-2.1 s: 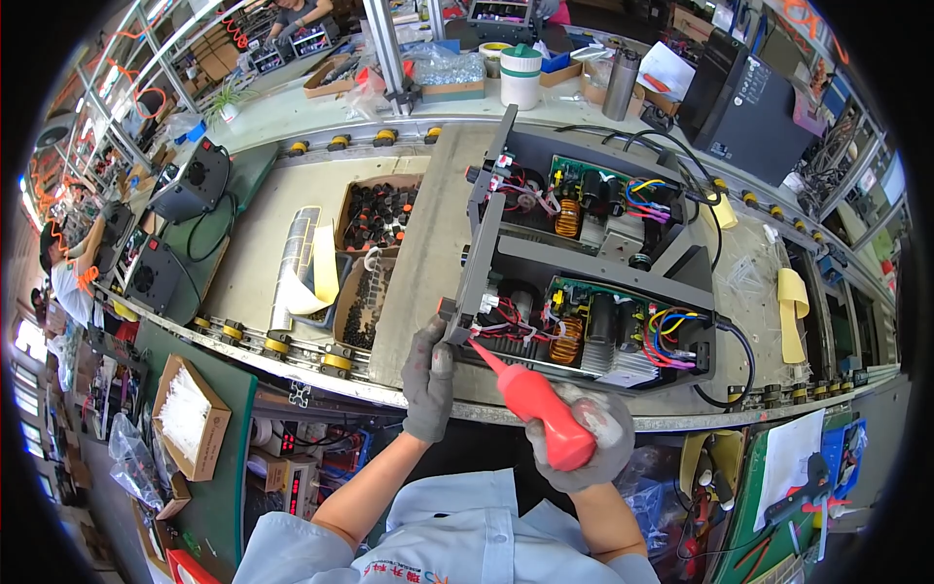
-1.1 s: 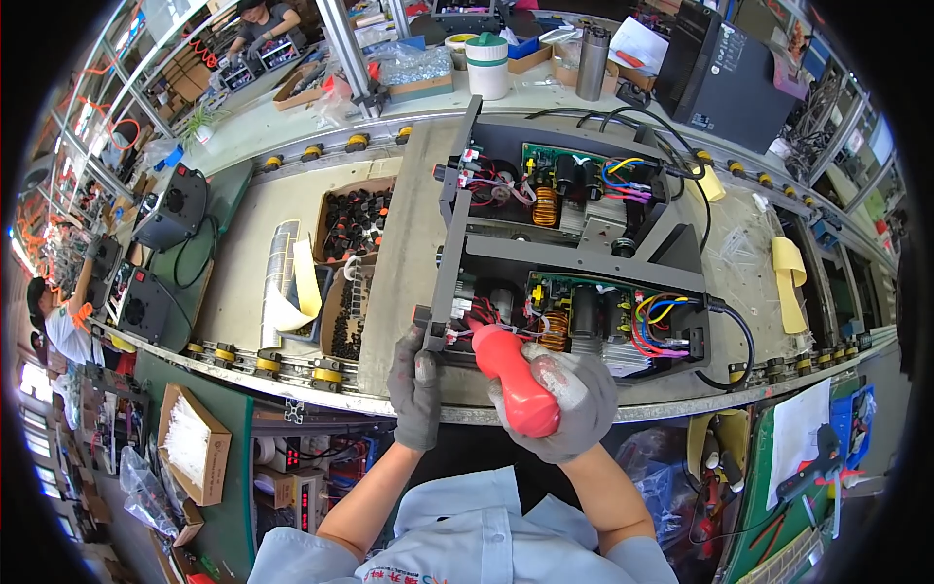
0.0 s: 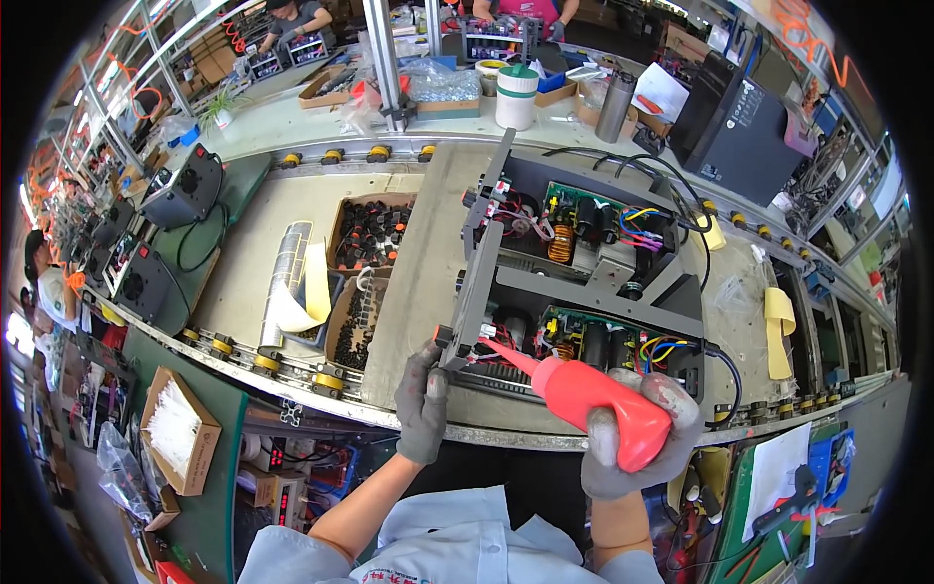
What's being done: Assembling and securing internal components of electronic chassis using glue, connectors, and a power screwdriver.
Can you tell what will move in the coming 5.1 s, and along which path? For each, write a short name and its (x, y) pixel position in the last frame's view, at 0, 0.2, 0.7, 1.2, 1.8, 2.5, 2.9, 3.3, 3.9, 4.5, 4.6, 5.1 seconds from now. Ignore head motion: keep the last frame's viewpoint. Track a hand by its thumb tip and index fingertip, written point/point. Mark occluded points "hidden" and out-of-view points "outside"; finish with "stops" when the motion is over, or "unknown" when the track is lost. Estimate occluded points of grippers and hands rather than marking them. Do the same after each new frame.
red glue squeeze bottle: (595, 401) (595, 394) (607, 393) (791, 487) (763, 492) (773, 486) stops
open dark chassis with exposed heat sink: (578, 333) (579, 332) (577, 335) (468, 340) (412, 347) (666, 368) (687, 357) (682, 361) (681, 362) (690, 360) (690, 359) (688, 350)
gray pallet board: (536, 289) (536, 289) (536, 289) (536, 289) (536, 289) (536, 289) (536, 289) (536, 289) (536, 289) (536, 289) (536, 289) (635, 300)
black power cord with plug: (657, 172) (657, 172) (657, 172) (657, 172) (657, 172) (695, 183) (692, 191) (687, 203) (587, 173) (596, 217) (625, 236) (651, 260)
left hand: (441, 376)/(435, 349) (441, 377)/(436, 348) (437, 376)/(432, 347) (365, 307)/(374, 296) (378, 273)/(375, 266) (599, 169)/(619, 164) (624, 187)/(624, 182) (656, 207)/(649, 206) (516, 184)/(509, 171) (599, 167)/(627, 184) (727, 241)/(755, 266) (379, 206)/(388, 191)
right hand: (586, 416)/(644, 385) (593, 408)/(643, 380) (606, 405)/(660, 369) (786, 499)/(789, 479) (751, 487)/(765, 493) (775, 441)/(773, 425) (769, 400)/(766, 392) (772, 405)/(764, 392) (762, 400)/(756, 391) (762, 395)/(756, 384) (762, 403)/(753, 391) (479, 377)/(479, 367)

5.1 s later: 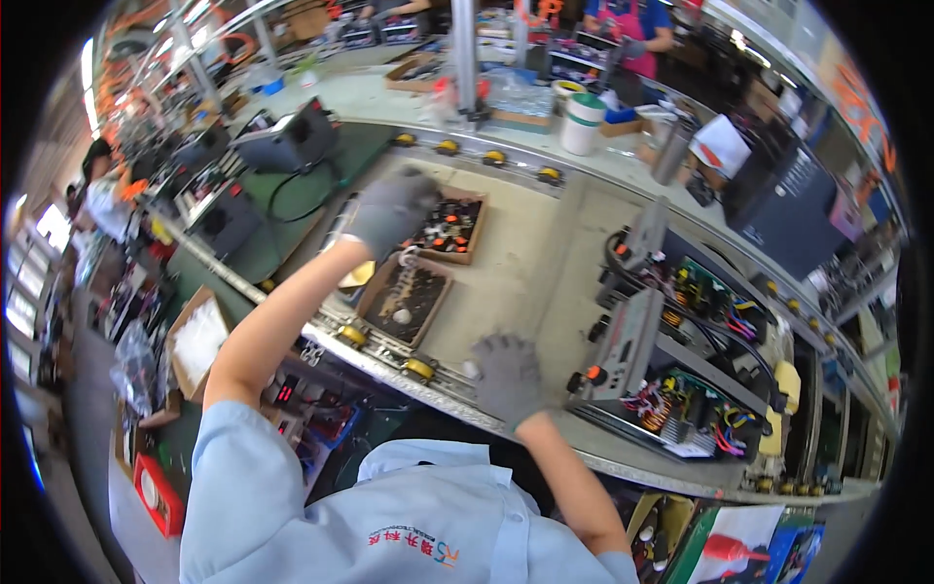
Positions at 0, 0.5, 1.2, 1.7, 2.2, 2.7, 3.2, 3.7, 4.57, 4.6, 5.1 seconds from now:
gray pallet board: (642, 336) (714, 355) hidden hidden hidden hidden hidden hidden hidden hidden hidden
yellow-backed label strip: (355, 273) (355, 273) (355, 273) (355, 273) (438, 217) (495, 204) stops
green pallet board: (292, 197) (292, 197) (285, 198) (279, 199) (276, 195) (281, 195) (254, 161) (254, 161) (256, 194) (255, 196) (330, 255)
open dark chassis with white plate: (223, 216) (223, 216) (223, 216) (223, 216) (223, 216) (223, 216) (223, 216) (235, 198) (207, 232) (209, 232) (287, 258)
open dark chassis with white plate: (285, 140) (285, 140) (285, 140) (285, 140) (285, 140) (285, 140) (285, 140) (285, 140) (285, 140) (285, 140) (357, 155)
left hand: (424, 199)/(435, 188) (282, 239)/(280, 232) (287, 271)/(298, 248) (300, 257)/(284, 237) (308, 268)/(291, 250) (301, 263)/(297, 244) (323, 306)/(316, 261) (279, 197)/(286, 199) (293, 228)/(307, 223) (294, 233)/(310, 226) (515, 282)/(528, 286)
right hand: (477, 366)/(481, 358) (633, 408)/(632, 399) (429, 302)/(414, 291) (359, 304)/(347, 292) (477, 200)/(479, 191) (395, 237)/(394, 233) (348, 235)/(358, 239) (340, 206)/(343, 213) (375, 202)/(379, 209) (374, 198)/(375, 209) (553, 203)/(556, 213)

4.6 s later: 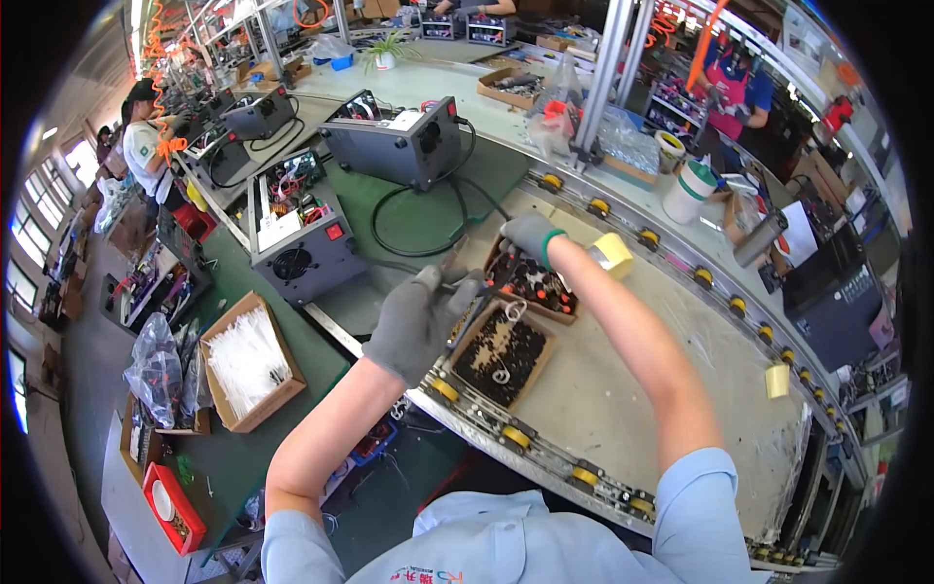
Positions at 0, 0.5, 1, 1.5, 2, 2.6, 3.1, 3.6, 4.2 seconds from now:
green pallet board: (401, 218) (495, 315) (554, 335) (646, 376) (696, 399) (644, 386) stops
open dark chassis with white plate: (299, 228) (422, 302) (586, 393) (586, 393) (737, 496) (707, 476) (696, 453) (711, 444) (711, 444)
open dark chassis with white plate: (391, 140) (527, 204) (655, 259) (736, 335) (736, 335) (744, 336) (724, 346) (716, 347) (709, 355)
left hand: (436, 273)/(457, 268) (678, 400)/(683, 401) (418, 306)/(409, 293) (582, 417)/(582, 390) (627, 446)/(633, 431) (720, 303)/(699, 269) (684, 320)/(665, 306) (723, 323)/(728, 319) (699, 333)/(702, 341)
right hand: (500, 230)/(499, 242) (684, 294)/(684, 304) (769, 399)/(766, 399) (783, 474)/(768, 470) (792, 490)/(791, 480) (749, 505)/(764, 487) (755, 476)/(768, 457) (741, 363)/(732, 349) (771, 364)/(762, 353)

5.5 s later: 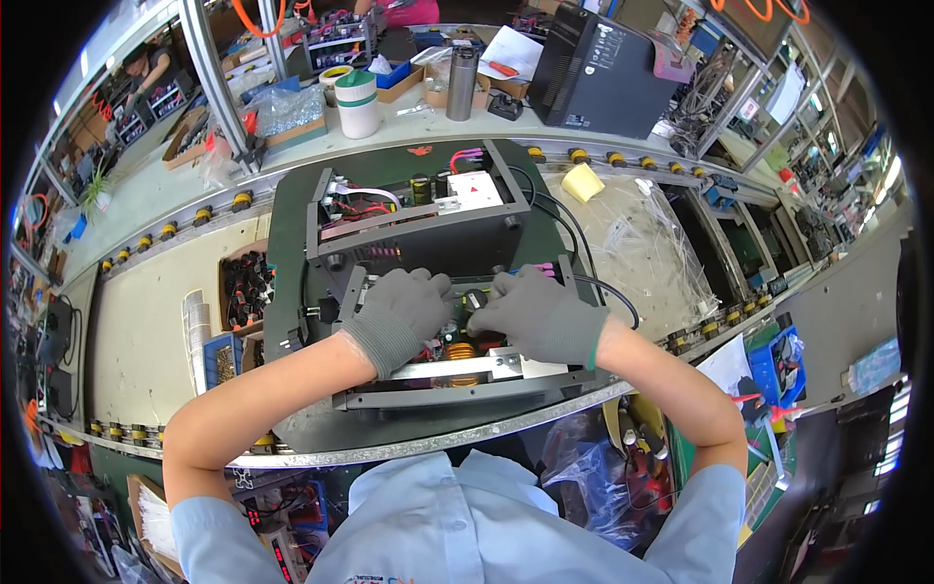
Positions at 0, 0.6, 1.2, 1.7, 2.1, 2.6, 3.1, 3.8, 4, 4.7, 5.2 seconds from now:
open dark chassis with white plate: (464, 343) (475, 341) (469, 339) (448, 337) (440, 336) (448, 334) (465, 342) (472, 357) (476, 360) (472, 347) (472, 347)
blue hot glue gun: (757, 409) (757, 409) (790, 433) (637, 345) (536, 317) (536, 342) (560, 148) (451, 178) (445, 175) (608, 192) (810, 466)
left hand: (428, 318)/(440, 311) (417, 318)/(430, 313) (410, 341)/(419, 332) (379, 316)/(412, 285) (351, 352)/(369, 313) (362, 360)/(378, 317) (371, 356)/(381, 317) (377, 358)/(381, 321) (376, 356)/(381, 324) (450, 324)/(481, 276) (493, 336)/(513, 317)
right hand: (504, 340)/(480, 324) (739, 464)/(744, 457) (775, 438)/(780, 436) (634, 406)/(639, 357) (563, 354)/(547, 315) (554, 375)/(561, 342) (553, 201)/(546, 152) (476, 177)/(489, 169) (472, 173)/(482, 165) (591, 270)/(604, 206) (789, 464)/(800, 460)

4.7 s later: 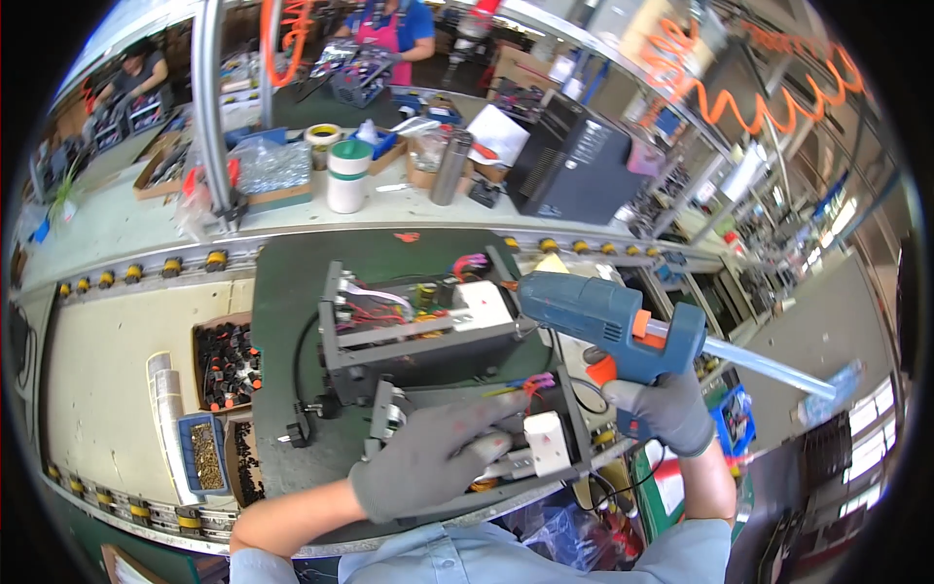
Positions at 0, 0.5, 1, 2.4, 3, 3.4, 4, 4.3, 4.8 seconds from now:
blue hot glue gun: (616, 324) (771, 493) hidden hidden hidden hidden hidden (710, 464) (710, 464)
red pneumatic screwdriver: hidden (659, 89) hidden hidden (598, 240) (659, 283) (645, 270) (649, 261) (657, 293)
left hand: (499, 447)/(517, 402) (543, 457)/(540, 432) (238, 373)/(238, 351) (215, 445)/(218, 436) (204, 460)/(206, 450) (202, 445)/(200, 439) (207, 455)/(205, 451) (196, 457)/(196, 453) (356, 388)/(366, 378)
right hand: (608, 396)/(614, 338) (749, 497)/(759, 492) (697, 452)/(707, 447) outside (617, 240)/(588, 206) (666, 280)/(639, 250) (659, 282)/(629, 249) (650, 289)/(618, 242) (670, 303)/(639, 251)

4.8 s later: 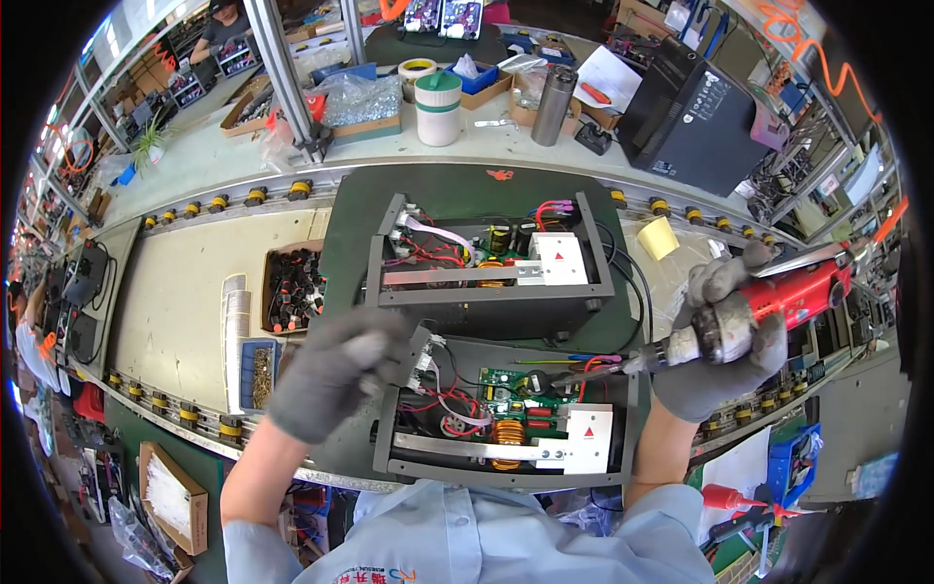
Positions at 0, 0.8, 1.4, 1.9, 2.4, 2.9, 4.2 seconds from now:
red pneumatic screwdriver: (759, 310) (770, 366) (788, 403) (779, 414) (774, 406) (769, 400) (725, 385)
left hand: (375, 338)/(398, 328) (583, 354)/(562, 387) (559, 363)/(560, 342) (577, 372)/(567, 360) (536, 366)/(520, 377) (529, 359)/(522, 348) (564, 347)/(552, 341)
right hand: (775, 323)/(751, 237) (768, 379)/(784, 312) (777, 417)/(809, 357) (767, 421)/(799, 373) (761, 414)/(786, 368) (752, 409)/(778, 359) (655, 387)/(705, 333)

